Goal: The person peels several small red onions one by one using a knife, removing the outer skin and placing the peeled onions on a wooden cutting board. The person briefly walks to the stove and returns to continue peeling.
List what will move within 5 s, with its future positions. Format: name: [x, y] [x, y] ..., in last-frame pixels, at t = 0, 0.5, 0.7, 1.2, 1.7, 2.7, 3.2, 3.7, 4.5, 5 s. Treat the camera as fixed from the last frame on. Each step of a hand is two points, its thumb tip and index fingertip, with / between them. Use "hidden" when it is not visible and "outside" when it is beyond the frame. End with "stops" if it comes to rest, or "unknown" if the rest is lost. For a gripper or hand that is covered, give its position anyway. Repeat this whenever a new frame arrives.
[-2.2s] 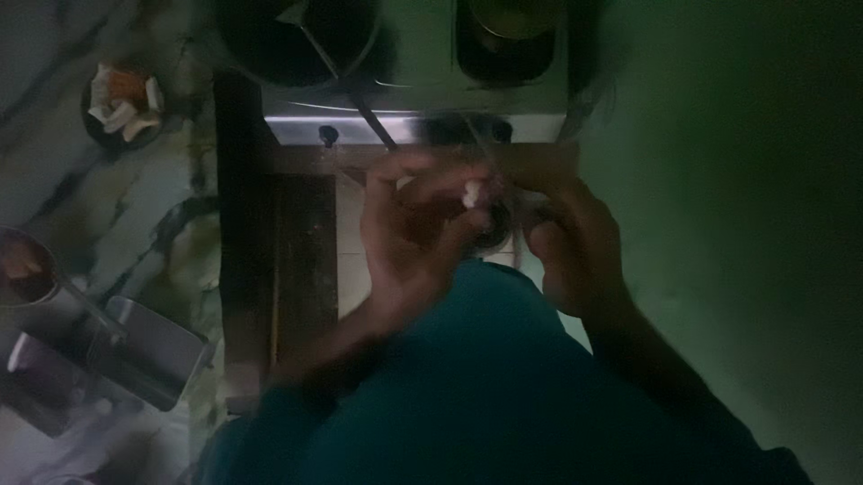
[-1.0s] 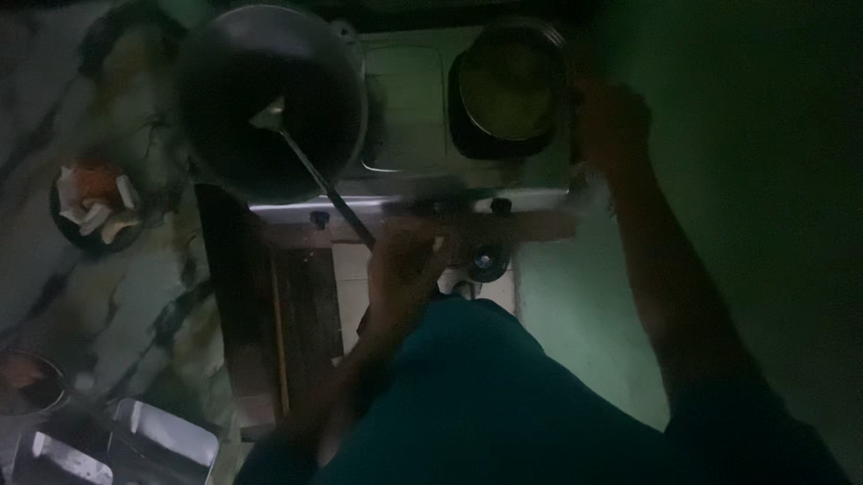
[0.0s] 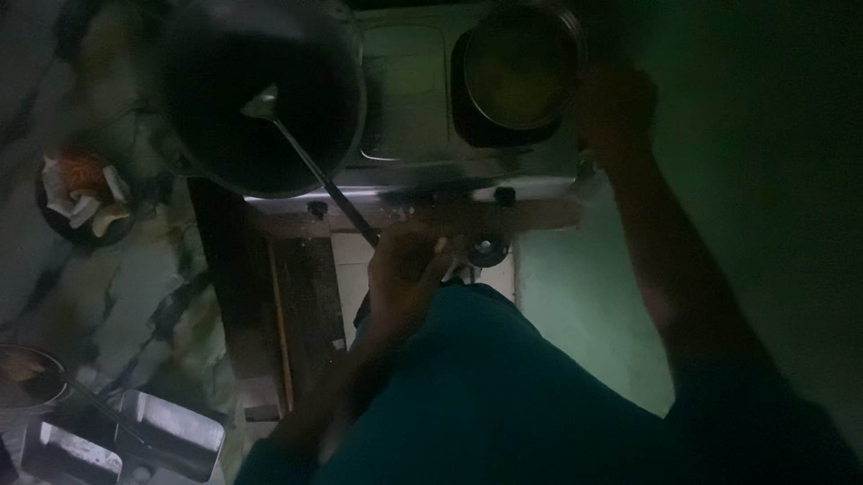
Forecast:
small red onion: [444, 245] [442, 243] [439, 242] [437, 245] [438, 245] [437, 253] [448, 272] [460, 362] outside outside
kitchen knife with dark handle: hidden hidden hidden hidden hidden hidden [511, 217] [491, 250] [464, 296] outside
left hand: [443, 256]/[436, 239] [441, 254]/[433, 231] [439, 252]/[430, 232] [438, 253]/[431, 234] [437, 257]/[426, 233] [438, 265]/[427, 242] [449, 285]/[438, 260] [459, 379]/[442, 354] outside outside
right hand: [586, 86]/[594, 99] [580, 75]/[590, 88] [587, 82]/[596, 94] [583, 94]/[585, 99] [571, 87]/[576, 88] [585, 159]/[590, 132] [534, 238]/[527, 242] [531, 250]/[530, 235] [479, 326]/[484, 314] outside

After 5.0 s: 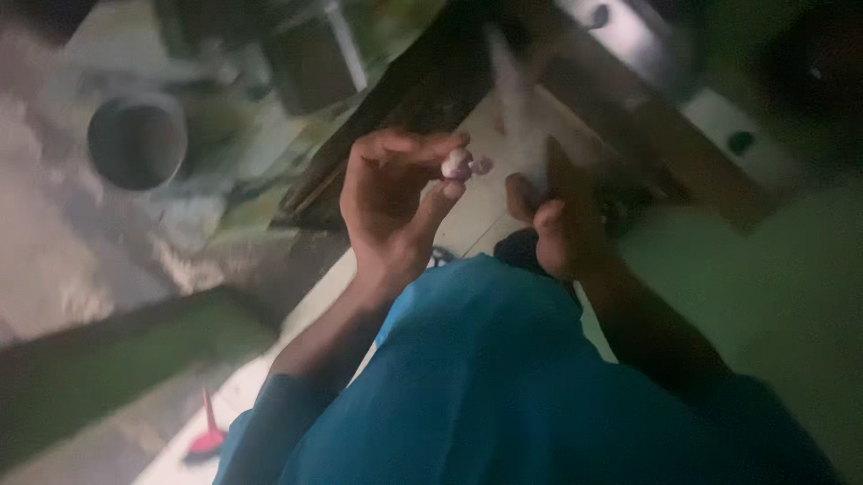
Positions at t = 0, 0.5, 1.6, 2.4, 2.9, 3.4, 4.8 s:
small red onion: [458, 166] [111, 318] outside outside outside outside outside
kitchen knife with dark handle: [519, 121] [130, 331] outside outside outside outside outside
left hand: [455, 188]/[417, 152] [127, 337]/[58, 347] outside outside outside outside outside
right hand: [538, 198]/[512, 175] [195, 326]/[163, 286] outside outside outside outside outside

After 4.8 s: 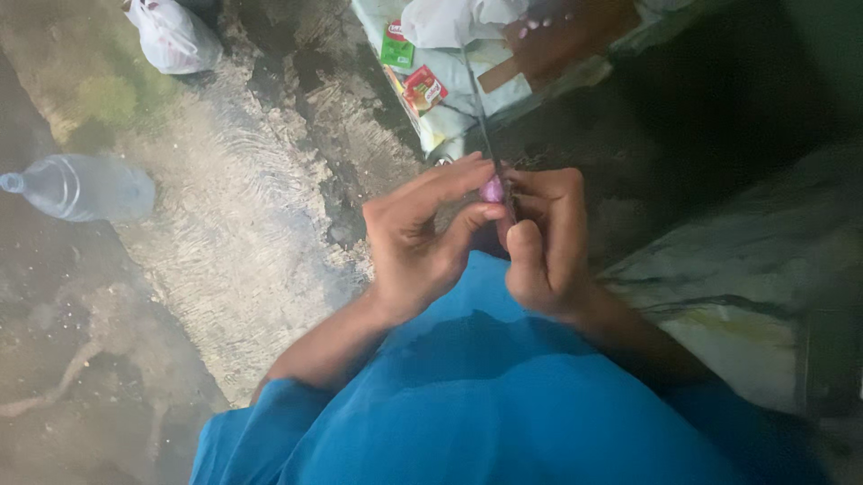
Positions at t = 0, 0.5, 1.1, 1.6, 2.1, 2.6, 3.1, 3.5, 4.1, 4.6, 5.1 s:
small red onion: [492, 191] [560, 76] outside outside outside [542, 25] outside outside outside outside outside
kitchen knife with dark handle: [491, 148] [558, 25] outside outside outside outside outside outside outside outside outside
left hand: [496, 205]/[489, 176] [556, 95]/[557, 59] outside outside outside [545, 31]/[535, 21] outside outside outside outside outside
right hand: [518, 223]/[511, 178] [576, 108]/[567, 76] outside outside outside outside outside outside outside outside outside

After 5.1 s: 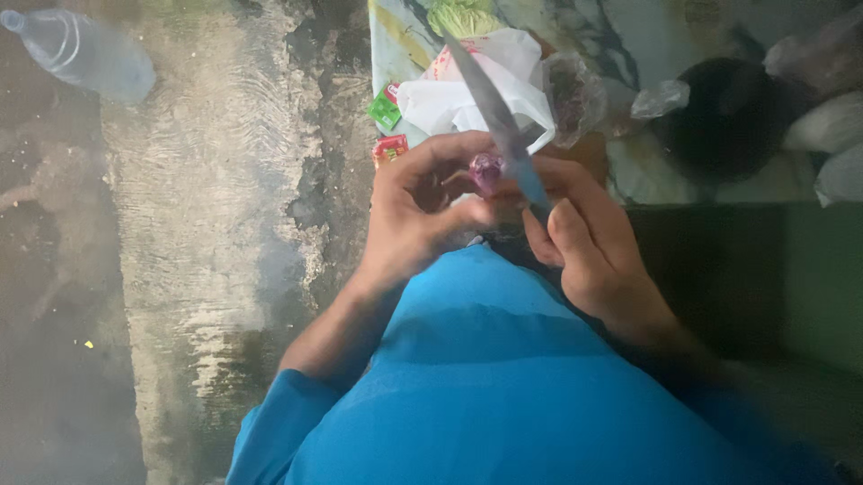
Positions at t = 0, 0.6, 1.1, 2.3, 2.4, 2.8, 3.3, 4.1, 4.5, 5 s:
small red onion: [485, 170] [484, 174] [486, 170] [472, 161] [475, 165] [480, 177] [489, 185] [489, 191] [480, 192] [484, 177]
kitchen knife with dark handle: [504, 131] [498, 130] [544, 113] [477, 192] [468, 193] [469, 204] [518, 184] [502, 169] [476, 170] [517, 129]
left hand: [484, 207]/[489, 151] [491, 199]/[493, 154] [494, 200]/[493, 148] [475, 193]/[476, 153] [478, 194]/[481, 148] [490, 193]/[493, 158] [503, 211]/[497, 163] [499, 211]/[498, 171] [494, 211]/[491, 173] [470, 187]/[460, 129]
right hand: [555, 207]/[515, 170] [556, 204]/[520, 166] [573, 174]/[548, 132] [527, 212]/[507, 153] [524, 220]/[503, 153] [535, 227]/[506, 165] [556, 220]/[522, 170] [555, 221]/[518, 170] [538, 219]/[507, 168] [567, 197]/[514, 182]

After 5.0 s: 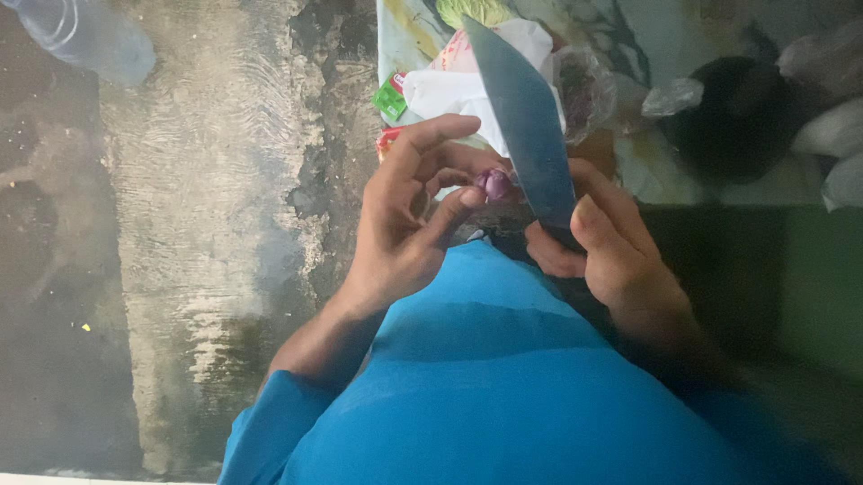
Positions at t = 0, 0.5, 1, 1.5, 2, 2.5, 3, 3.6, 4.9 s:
small red onion: [494, 185] [496, 170] [494, 183] [499, 195] [500, 188] [493, 212] [496, 211] [494, 213] [484, 206]
kitchen knife with dark handle: [530, 135] [477, 193] [482, 204] [510, 202] [484, 199] [502, 155] [479, 231] [506, 171] [463, 234]
left hand: [479, 194]/[471, 133] [476, 186]/[486, 131] [483, 217]/[490, 183] [488, 214]/[497, 189] [493, 221]/[494, 202] [487, 233]/[493, 199] [482, 241]/[492, 209] [485, 233]/[493, 200] [482, 241]/[485, 188]
right hand: [579, 207]/[524, 189] [524, 242]/[524, 165] [539, 251]/[519, 177] [562, 247]/[534, 185] [554, 247]/[526, 195] [566, 226]/[530, 174] [544, 273]/[523, 205] [558, 245]/[525, 197] [526, 269]/[507, 196]

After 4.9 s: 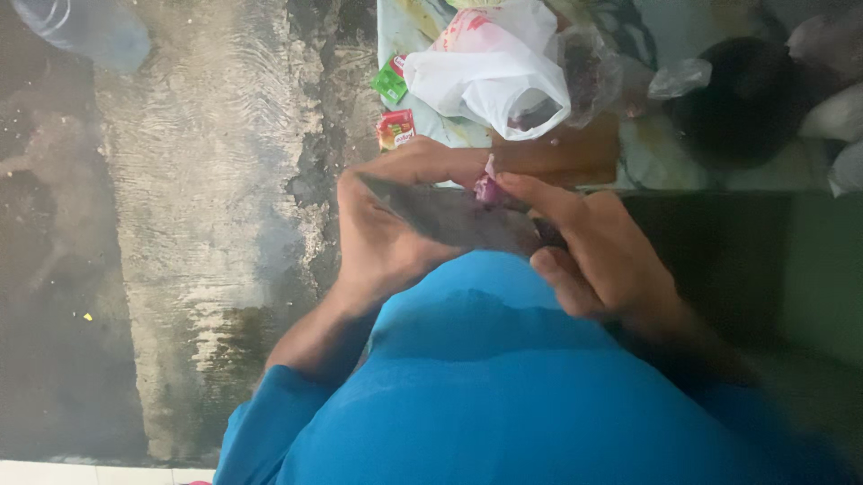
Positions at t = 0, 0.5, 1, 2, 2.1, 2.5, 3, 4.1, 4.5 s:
small red onion: [488, 190] [479, 182] [478, 186] [494, 178] [492, 176] [490, 173] [478, 173] [472, 155] [453, 138]
kitchen knife with dark handle: [465, 220] [468, 199] [493, 179] [505, 142] [506, 135] [475, 183] [490, 139] [514, 120] [601, 61]
left hand: [486, 226]/[489, 171] [455, 211]/[453, 175] [470, 205]/[463, 188] [503, 199]/[492, 163] [500, 200]/[493, 162] [481, 199]/[466, 151] [480, 196]/[465, 147] [471, 176]/[473, 148] [452, 157]/[456, 114]
right hand: [530, 256]/[512, 180] [541, 241]/[508, 182] [557, 238]/[517, 166] [552, 223]/[515, 168] [556, 222]/[519, 168] [539, 234]/[526, 165] [553, 207]/[512, 165] [569, 205]/[523, 157] [614, 97]/[593, 79]

